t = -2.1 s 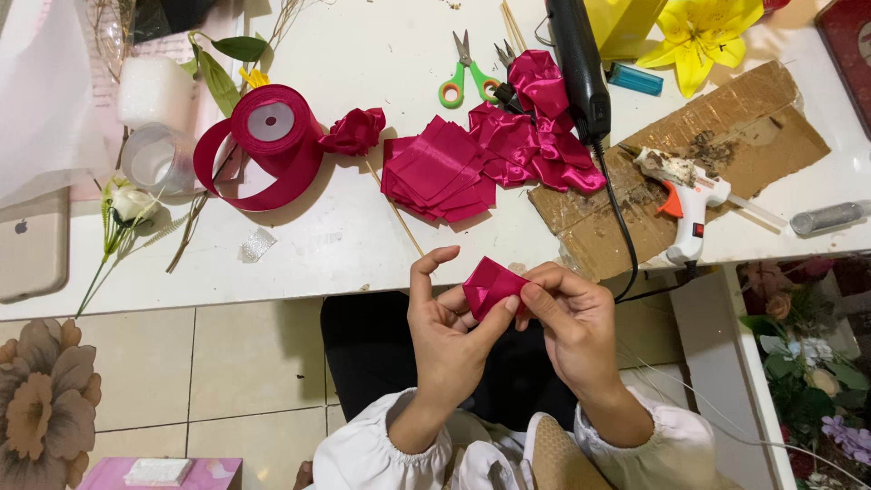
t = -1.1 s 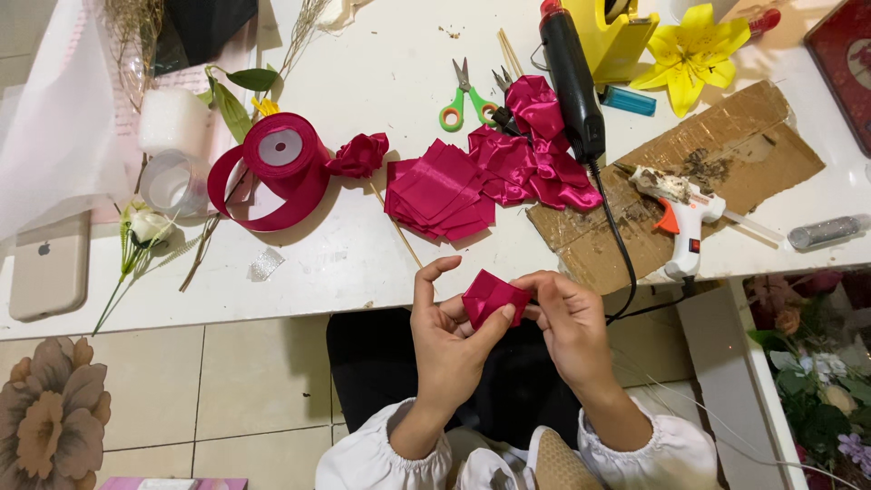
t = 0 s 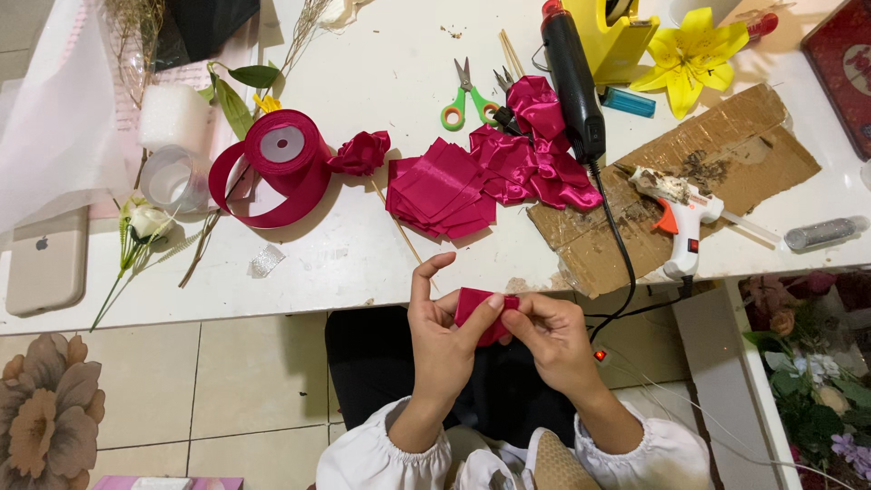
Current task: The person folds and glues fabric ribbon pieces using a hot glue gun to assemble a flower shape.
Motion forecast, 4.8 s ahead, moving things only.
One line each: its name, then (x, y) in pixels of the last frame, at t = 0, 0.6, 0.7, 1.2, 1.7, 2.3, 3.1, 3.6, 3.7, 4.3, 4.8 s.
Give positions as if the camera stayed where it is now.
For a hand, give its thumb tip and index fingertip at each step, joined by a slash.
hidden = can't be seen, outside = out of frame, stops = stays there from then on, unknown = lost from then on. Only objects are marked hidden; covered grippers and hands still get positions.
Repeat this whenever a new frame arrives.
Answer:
folded magenta satin ribbon petal: (485, 313) (497, 306) (498, 307) (541, 175) (475, 136) hidden hidden hidden hidden hidden hidden
magenta satin ribbon piece: hidden hidden hidden hidden (438, 178) (474, 170) (501, 312) (491, 302) (491, 302) (493, 309) (499, 309)
white hot glue gun with orange trigger: (683, 206) (683, 206) (683, 206) (683, 206) (683, 206) (683, 206) (684, 206) (697, 206) (708, 205) (728, 289) (618, 335)
left hand: (499, 298)/(457, 262) (482, 297)/(435, 256) (486, 301)/(433, 257) (464, 287)/(423, 264) (483, 290)/(437, 275) (456, 283)/(440, 275) (491, 298)/(494, 284) (483, 295)/(477, 278) (479, 293)/(474, 277) (484, 300)/(488, 283) (501, 302)/(499, 289)
right hand: (506, 313)/(511, 334) (513, 310)/(516, 311) (505, 308)/(508, 291) (549, 185)/(571, 176) (445, 190)/(466, 160) (490, 188)/(493, 193) (675, 245)/(692, 252) (708, 231)/(718, 232) (711, 238)/(718, 232) (699, 315)/(681, 293) (617, 367)/(613, 355)

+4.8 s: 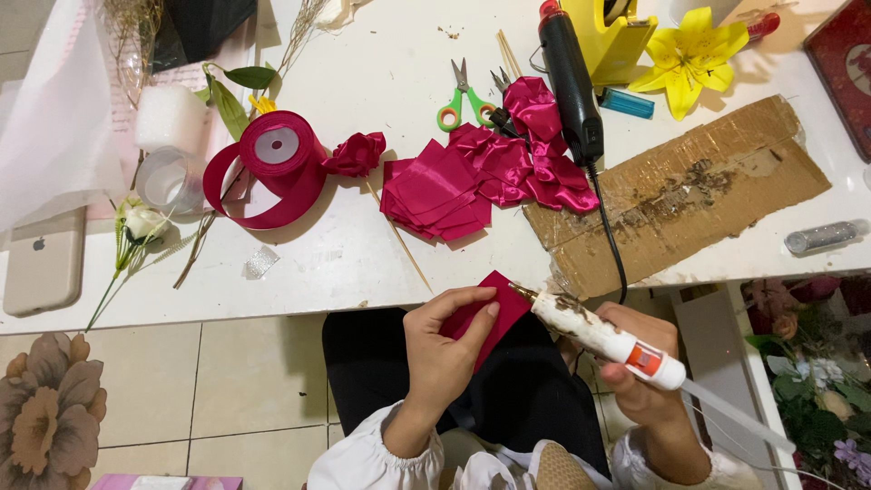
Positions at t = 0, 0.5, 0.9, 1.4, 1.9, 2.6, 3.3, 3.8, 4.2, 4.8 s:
magenta satin ribbon piece: (493, 313) (474, 304) (472, 309) (474, 312) (475, 312) (472, 307) (501, 318) (481, 288) (484, 299) (491, 301)
white hot glue gun with orange trigger: (608, 342) (593, 338) (596, 332) (596, 334) (593, 331) (695, 214) (686, 217) stops
left hand: (494, 306)/(493, 292) (480, 295)/(476, 277) (481, 301)/(475, 283) (483, 302)/(477, 283) (484, 301)/(478, 282) (479, 301)/(471, 274) (510, 333)/(500, 274) (492, 306)/(478, 278) (500, 315)/(494, 284) (485, 306)/(496, 288)
right hand: (609, 373)/(607, 360) (584, 354)/(599, 358) (593, 344)/(617, 359) (593, 342)/(617, 357) (581, 344)/(603, 357) (700, 227)/(695, 231) (533, 305)/(551, 294) (521, 309)/(525, 301) (525, 340)/(515, 329) (528, 328)/(529, 321)

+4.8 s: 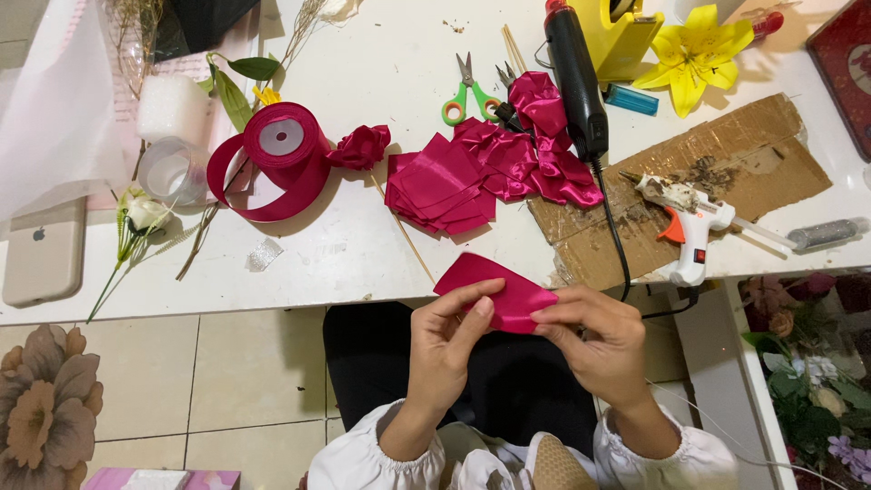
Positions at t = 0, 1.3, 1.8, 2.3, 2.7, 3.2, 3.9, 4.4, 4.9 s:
magenta satin ribbon piece: (497, 295) (490, 285) (485, 284) (475, 283) (472, 282) (474, 285) (476, 292) (484, 288) (488, 287)
left hand: (490, 301)/(502, 283) (517, 316)/(500, 280) (512, 305)/(493, 276) (499, 299)/(480, 277) (494, 292)/(478, 275) (495, 295)/(479, 279) (493, 297)/(483, 288) (496, 308)/(491, 286) (507, 312)/(501, 286)
right hand: (533, 323)/(534, 316) (525, 318)/(536, 312) (525, 312)/(534, 306) (512, 307)/(518, 301) (507, 302)/(515, 295) (511, 302)/(528, 293) (512, 310)/(540, 296) (518, 313)/(546, 298) (512, 300)/(543, 286)

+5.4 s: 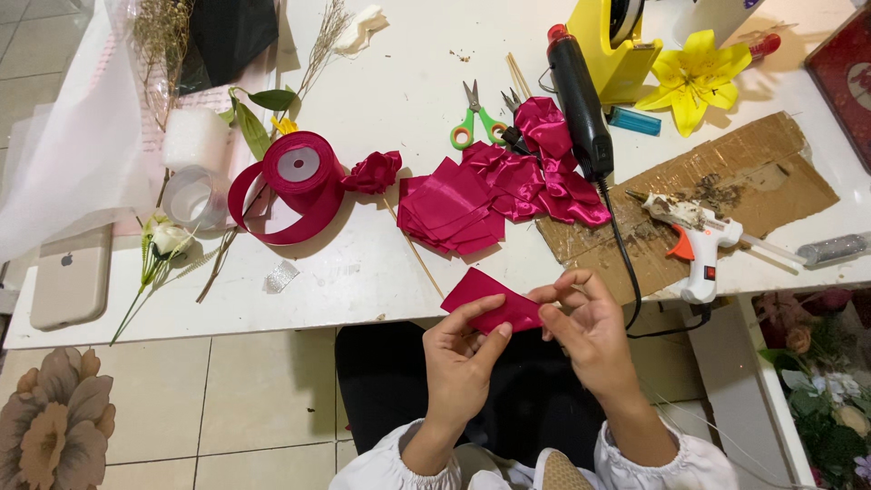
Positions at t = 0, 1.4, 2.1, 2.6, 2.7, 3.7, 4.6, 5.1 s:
magenta satin ribbon piece: (493, 302) (533, 314) (529, 323) (502, 305) (501, 302) (514, 319) stops
white hot glue gun with orange trigger: (700, 231) (700, 231) (700, 231) (698, 232) (698, 230) (663, 356) (641, 344) (711, 249)
left hand: (509, 325)/(502, 299) (520, 332)/(458, 260) (485, 310)/(460, 269) (481, 309)/(484, 300) (482, 306)/(483, 293) (504, 311)/(497, 309) stops
right hand: (543, 308)/(557, 292) (537, 327)/(566, 294) (547, 319)/(571, 298) (706, 261)/(725, 281) (701, 261)/(719, 279) (678, 392)/(637, 327) (654, 361)/(639, 379) (708, 273)/(708, 256)

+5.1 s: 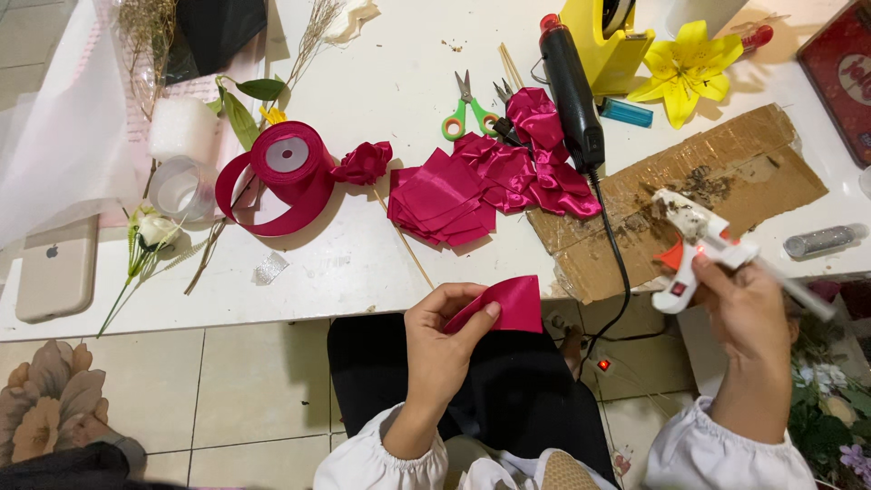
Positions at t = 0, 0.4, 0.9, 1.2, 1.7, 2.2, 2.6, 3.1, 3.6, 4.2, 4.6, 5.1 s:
magenta satin ribbon piece: (505, 305) (511, 309) (513, 322) (508, 307) (512, 316) (514, 308) (512, 300) (511, 294) (504, 298) (504, 295) (519, 315) (510, 338)
left hand: (496, 306)/(487, 295) (505, 312)/(466, 256) (508, 320)/(469, 246) (498, 310)/(504, 303) (508, 332)/(513, 302) (500, 323)/(511, 298) (492, 313)/(502, 287) (515, 324)/(504, 288) (503, 314)/(484, 294) (508, 313)/(478, 276) (522, 334)/(500, 289) (505, 334)/(496, 286)
right hand: (699, 263)/(700, 246) (708, 251)/(724, 258) (535, 314)/(545, 309) (534, 310)/(545, 309) (532, 356)/(525, 344) (529, 334)/(531, 328) (529, 322)/(532, 319) (526, 319)/(530, 319) (524, 320)/(551, 302) (525, 317)/(560, 302) (527, 314)/(556, 291) (527, 347)/(542, 318)

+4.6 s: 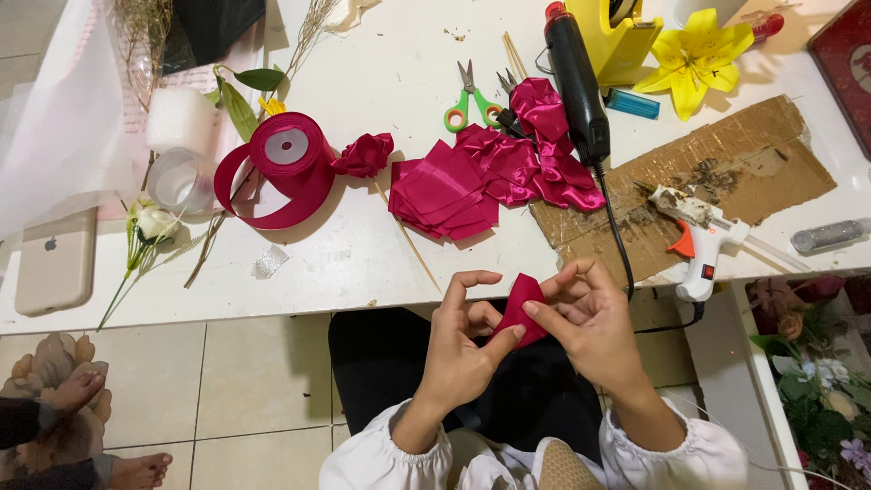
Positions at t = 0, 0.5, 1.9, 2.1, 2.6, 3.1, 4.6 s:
magenta satin ribbon piece: (521, 309) (512, 332) (446, 271) (448, 273) (443, 275) (454, 279) (456, 285)
white hot glue gun with orange trigger: (704, 226) (704, 226) (702, 227) (697, 220) (786, 286) (619, 366) (609, 344)
left hand: (524, 328)/(502, 283) (508, 327)/(498, 280) (479, 286)/(474, 272) (483, 289)/(478, 275) (476, 291)/(470, 274) (488, 300)/(484, 279) (491, 305)/(489, 286)
right hand: (530, 308)/(559, 285) (529, 341)/(545, 312) (695, 265)/(724, 272) (682, 233)/(704, 252) (759, 289)/(746, 282) (627, 402)/(616, 376) (602, 373)/(614, 363)

